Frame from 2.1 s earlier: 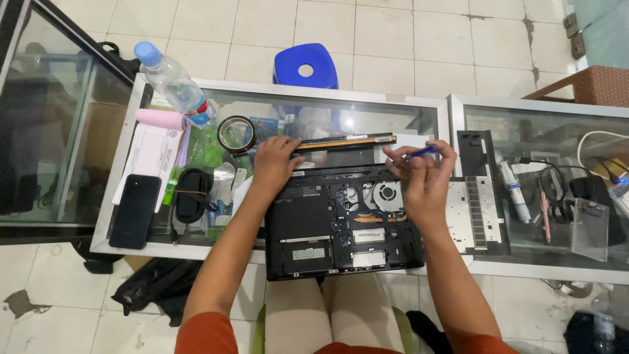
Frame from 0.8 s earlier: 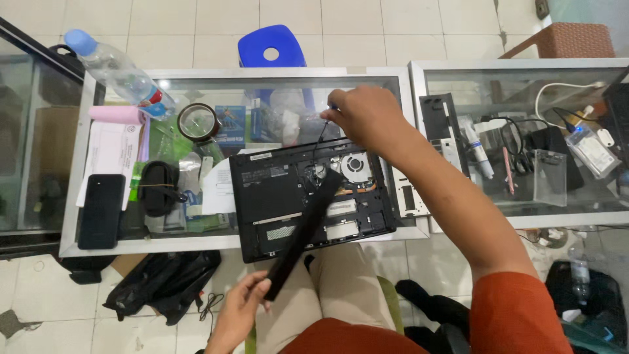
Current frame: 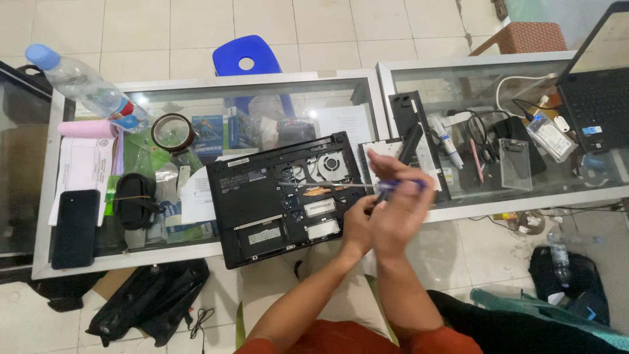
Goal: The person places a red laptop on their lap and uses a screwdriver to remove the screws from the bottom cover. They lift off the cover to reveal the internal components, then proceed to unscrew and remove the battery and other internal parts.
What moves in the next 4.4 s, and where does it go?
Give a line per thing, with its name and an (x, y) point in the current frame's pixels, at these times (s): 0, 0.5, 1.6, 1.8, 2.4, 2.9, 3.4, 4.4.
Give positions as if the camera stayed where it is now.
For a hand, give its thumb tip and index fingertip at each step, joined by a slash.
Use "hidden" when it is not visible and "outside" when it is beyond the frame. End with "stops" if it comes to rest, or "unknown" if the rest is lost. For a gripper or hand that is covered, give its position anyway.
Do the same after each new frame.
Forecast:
long black laptop battery: (403, 162) (406, 168) (401, 141) stops
blue-handled screwdriver: (371, 185) (421, 192) (350, 127) (310, 121) (304, 116) hidden hidden (286, 110)
left hand: (383, 202)/(378, 197) (399, 211)/(391, 196) (224, 176)/(207, 161) (222, 177)/(206, 160) (224, 176)/(212, 162) (278, 141)/(281, 122) (295, 126)/(288, 127) (291, 122)/(282, 131)
right hand: (414, 187)/(397, 179) (398, 187)/(408, 197) (362, 125)/(367, 121) (307, 119)/(316, 115) (295, 117)/(304, 110) (281, 122)/(291, 121) (276, 111)/(280, 104) (272, 108)/(297, 118)

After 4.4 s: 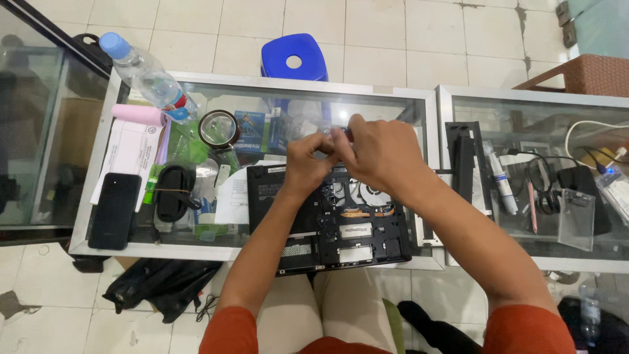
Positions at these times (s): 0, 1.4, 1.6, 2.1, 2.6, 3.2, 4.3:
blue-handled screwdriver: (348, 135) hidden hidden (344, 139) (354, 142) (398, 177) (405, 174)
left hand: (349, 145)/(338, 154) (355, 154)/(352, 158) (351, 145)/(339, 157) (350, 154)/(337, 158) (354, 172)/(345, 144) (345, 185)/(344, 176) (352, 227)/(341, 198)
right hand: (337, 133)/(359, 145) (343, 141)/(364, 140) (359, 157)/(334, 131) (343, 150)/(352, 130) (350, 143)/(343, 130) (429, 166)/(423, 155) (416, 168)/(414, 164)

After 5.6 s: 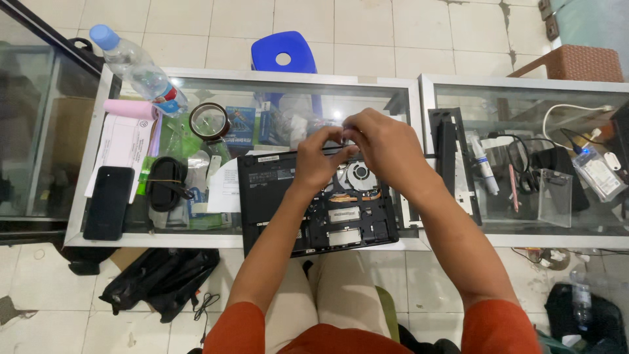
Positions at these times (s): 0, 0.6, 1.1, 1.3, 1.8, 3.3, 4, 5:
blue-handled screwdriver: (347, 133) (351, 136) (387, 135) (390, 139) (394, 141) (354, 156) (358, 155) (365, 141)
left hand: (357, 146)/(347, 139) (356, 145)/(350, 151) (338, 177)/(338, 158) (338, 177)/(333, 161) (322, 179)/(324, 155) (308, 177)/(303, 163) (334, 165)/(331, 153) (331, 168)/(331, 155)
right hand: (349, 132)/(348, 128) (350, 146)/(352, 126) (398, 127)/(393, 117) (405, 131)/(401, 122) (422, 125)/(418, 119) (362, 129)/(367, 128) (363, 128)/(366, 127) (374, 115)/(368, 119)

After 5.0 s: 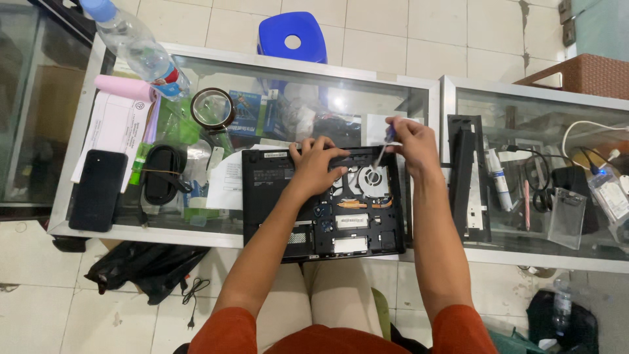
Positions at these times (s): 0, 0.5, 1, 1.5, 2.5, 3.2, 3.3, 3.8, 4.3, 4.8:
blue-handled screwdriver: (384, 146) (397, 151) (389, 150) (383, 156) (386, 152) (403, 157) (410, 156) (390, 158) (366, 154) (369, 154)
left hand: (344, 170)/(345, 157) (344, 170)/(347, 162) (343, 169)/(348, 162) (344, 170)/(348, 162) (388, 168)/(381, 157) (343, 171)/(351, 161) (343, 168)/(350, 164) (339, 167)/(346, 161) stops
right hand: (397, 119)/(390, 122) (429, 142)/(426, 135) (415, 142)/(412, 135) (386, 150)/(396, 143) (392, 154)/(391, 142) (417, 155)/(405, 133) (427, 156)/(417, 132) (406, 136)/(404, 131) (383, 123)/(382, 117) (383, 125)/(383, 120)

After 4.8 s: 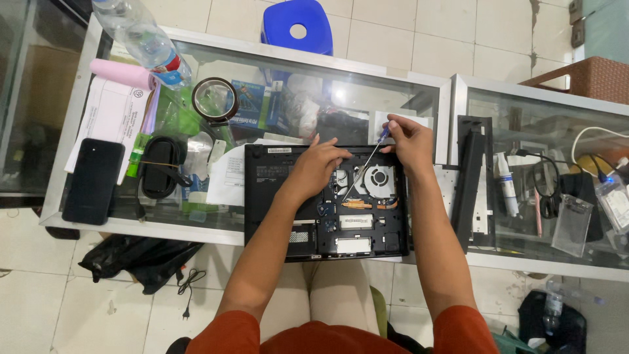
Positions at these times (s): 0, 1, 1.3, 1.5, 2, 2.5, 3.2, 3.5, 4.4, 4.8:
blue-handled screwdriver: (374, 152) (384, 145) (410, 159) (429, 184) (449, 233) (434, 231) (403, 227) (416, 231) (418, 224) (420, 226)
left hand: (340, 161)/(349, 158) (341, 159)/(351, 156) (375, 191)/(379, 167) (390, 207)/(400, 190) (354, 223)/(348, 191) (323, 261)/(309, 217) (362, 232)/(371, 209) (402, 228)/(409, 227) (411, 227)/(403, 225) (408, 224)/(416, 217)
right hand: (391, 123)/(390, 118) (400, 124)/(396, 116) (446, 144)/(446, 132) (469, 177)/(470, 161) (479, 237)/(496, 220) (443, 232)/(454, 217) (414, 234)/(410, 235) (423, 242)/(407, 227) (433, 227)/(431, 201) (448, 232)/(427, 221)

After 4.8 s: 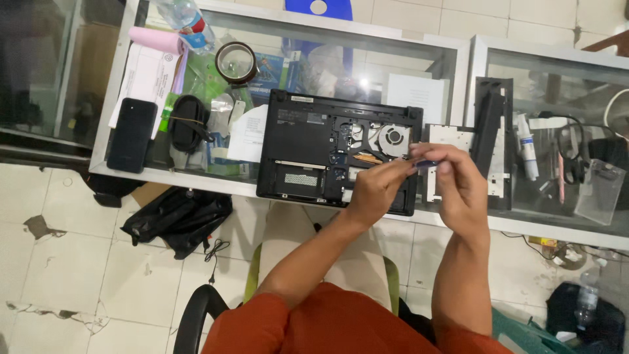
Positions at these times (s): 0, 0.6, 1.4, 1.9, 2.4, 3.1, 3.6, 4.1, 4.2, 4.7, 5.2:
blue-handled screwdriver: (421, 164) (410, 166) (422, 164) (447, 161) (461, 180) (405, 186) (394, 160) (285, 146) (279, 146) hidden hidden
left hand: (412, 169)/(419, 161) (416, 168)/(403, 176) (422, 169)/(414, 165) (383, 186)/(381, 163) (379, 193)/(374, 188) (361, 202)/(355, 177) (272, 181)/(256, 167) (279, 186)/(258, 173) (276, 185)/(257, 173) (255, 165)/(265, 159) (262, 170)/(273, 164)
right hand: (443, 161)/(426, 154) (410, 167)/(430, 156) (415, 164)/(441, 150) (476, 166)/(478, 142) (511, 178)/(515, 166) (440, 182)/(443, 169) (421, 161)/(435, 152) (296, 145)/(305, 132) (282, 144)/(290, 133) (263, 161)/(270, 162) (270, 157)/(269, 160)

